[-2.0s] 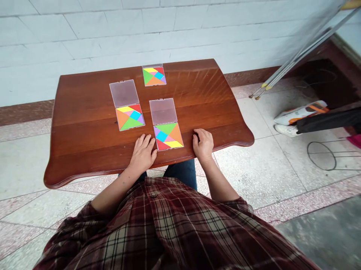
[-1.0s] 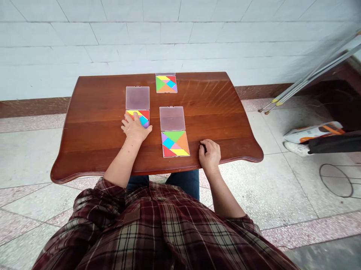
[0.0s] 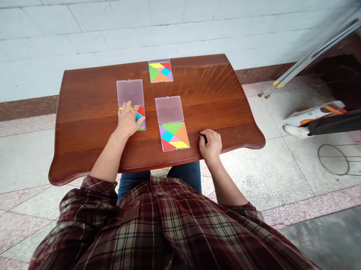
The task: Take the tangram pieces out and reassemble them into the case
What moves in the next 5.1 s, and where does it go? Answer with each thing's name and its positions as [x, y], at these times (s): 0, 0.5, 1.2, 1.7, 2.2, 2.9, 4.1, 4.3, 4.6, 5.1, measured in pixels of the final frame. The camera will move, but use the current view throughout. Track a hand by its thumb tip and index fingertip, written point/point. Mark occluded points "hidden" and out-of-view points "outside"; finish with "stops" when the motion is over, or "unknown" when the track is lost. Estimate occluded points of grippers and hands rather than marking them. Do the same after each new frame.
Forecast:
left hand: [142, 117]/[137, 107] [147, 124]/[125, 110] [165, 148]/[161, 138] stops
right hand: [202, 136]/[199, 134] [202, 137]/[199, 134] [187, 139]/[183, 133] [178, 135]/[178, 126] [183, 135]/[178, 128] [174, 132]/[173, 125] [176, 129]/[172, 125] [180, 143]/[175, 140] [178, 147]/[174, 140] [178, 147]/[175, 139]

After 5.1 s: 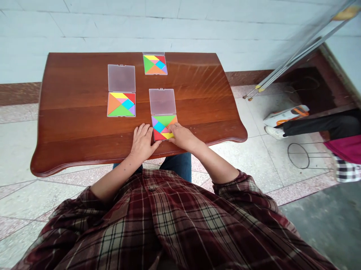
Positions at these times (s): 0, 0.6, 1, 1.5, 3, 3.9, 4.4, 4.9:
yellow parallelogram piece: [168, 136] [179, 123] [186, 126] hidden [183, 127] stops
large orange triangle piece: [174, 121] [174, 121] [174, 121] [174, 124] [195, 119] [187, 125] stops
large green triangle piece: [164, 120] [164, 120] [164, 120] [164, 120] [164, 120] [164, 120] [160, 116] [198, 115]
left hand: [159, 141]/[154, 129] [159, 140]/[154, 129] [159, 140]/[154, 128] [158, 140]/[153, 129] [158, 139]/[154, 128] [159, 140]/[161, 129] stops
right hand: [170, 140]/[167, 132] [179, 125]/[180, 125] [186, 125]/[185, 125] [173, 130]/[174, 122] [200, 122]/[198, 116] [167, 118]/[169, 115] [163, 113]/[169, 111] [203, 110]/[201, 110]

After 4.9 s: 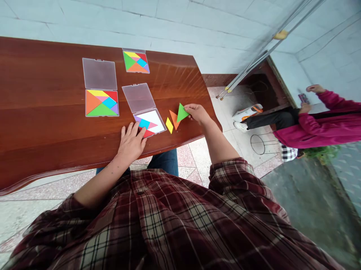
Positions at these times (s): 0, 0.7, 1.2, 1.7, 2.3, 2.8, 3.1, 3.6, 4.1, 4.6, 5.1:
blue square piece: [144, 124] [143, 124] [153, 114] [173, 120] stops
small pink triangle piece: [152, 125] [152, 125] [152, 125] [152, 125] [157, 117] [173, 116] [181, 116] stops
small purple triangle piece: [138, 119] [138, 119] [138, 119] [138, 119] [138, 119] [138, 119] [138, 119] [140, 123] [141, 126] [142, 131] [178, 111]
right hand: [185, 108]/[184, 109] [145, 122]/[144, 118] [155, 113]/[155, 114] [170, 115]/[167, 113] [160, 120]/[158, 120] [176, 113]/[176, 111] [141, 118]/[139, 117] [141, 121]/[139, 118] [144, 128]/[138, 124] [144, 133]/[141, 130] [178, 110]/[178, 110]

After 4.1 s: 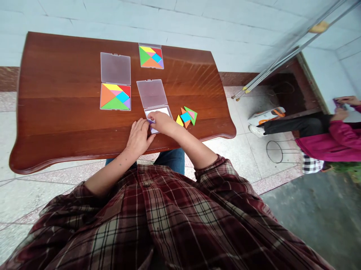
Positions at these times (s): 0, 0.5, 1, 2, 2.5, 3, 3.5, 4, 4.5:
small purple triangle piece: [151, 121] [151, 127] [189, 109] [190, 113] stops
medium red triangle piece: [158, 128] [158, 128] [158, 128] [159, 125] [189, 105] [177, 103] stops
left hand: [153, 134]/[151, 124] [153, 135]/[149, 123] [153, 134]/[149, 122] [153, 134]/[151, 125] [152, 134]/[151, 126] [152, 134]/[151, 127] [122, 113]/[111, 102] [129, 104]/[106, 94] [150, 124]/[142, 110]
right hand: [153, 124]/[148, 120] [153, 129]/[150, 125] [189, 108]/[189, 108] [157, 128]/[163, 128] [187, 108]/[190, 109] [180, 104]/[180, 103] [158, 138]/[156, 130] [157, 140]/[155, 134] [154, 138]/[149, 136]

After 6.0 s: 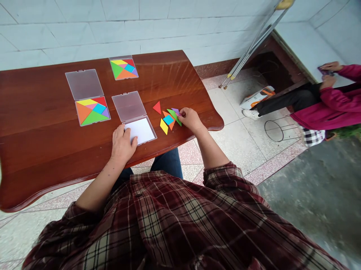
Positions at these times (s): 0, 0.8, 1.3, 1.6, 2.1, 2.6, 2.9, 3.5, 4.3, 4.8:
large green triangle piece: [174, 116] [176, 116] [176, 116] [175, 115] [179, 111] [184, 108] [180, 106] [172, 109] [160, 113] [136, 135]
right hand: [179, 117]/[179, 116] [190, 112]/[187, 111] [182, 114]/[182, 110] [178, 122]/[177, 116] [182, 119]/[180, 117] [186, 116]/[183, 114] [183, 115]/[179, 112] [177, 116]/[173, 115] [166, 121]/[162, 118] [143, 137]/[138, 135]

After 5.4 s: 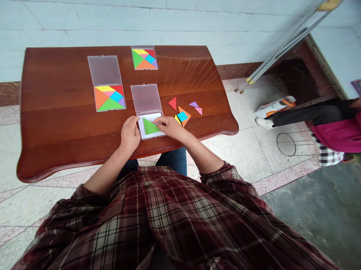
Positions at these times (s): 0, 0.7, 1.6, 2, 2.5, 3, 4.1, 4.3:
large green triangle piece: [149, 127] [143, 121] [144, 126] stops
left hand: [135, 129]/[141, 120] [135, 128]/[141, 121] [138, 129]/[142, 122] [136, 129]/[142, 120] [137, 129]/[141, 119] [138, 128]/[142, 121] [131, 129]/[134, 123] [132, 132]/[135, 125]
right hand: [158, 127]/[153, 126] [146, 130]/[143, 128] [145, 133]/[145, 123] [147, 131]/[144, 128] [153, 125]/[148, 123] [189, 120]/[188, 116] [185, 123]/[188, 110] [185, 123]/[188, 110]

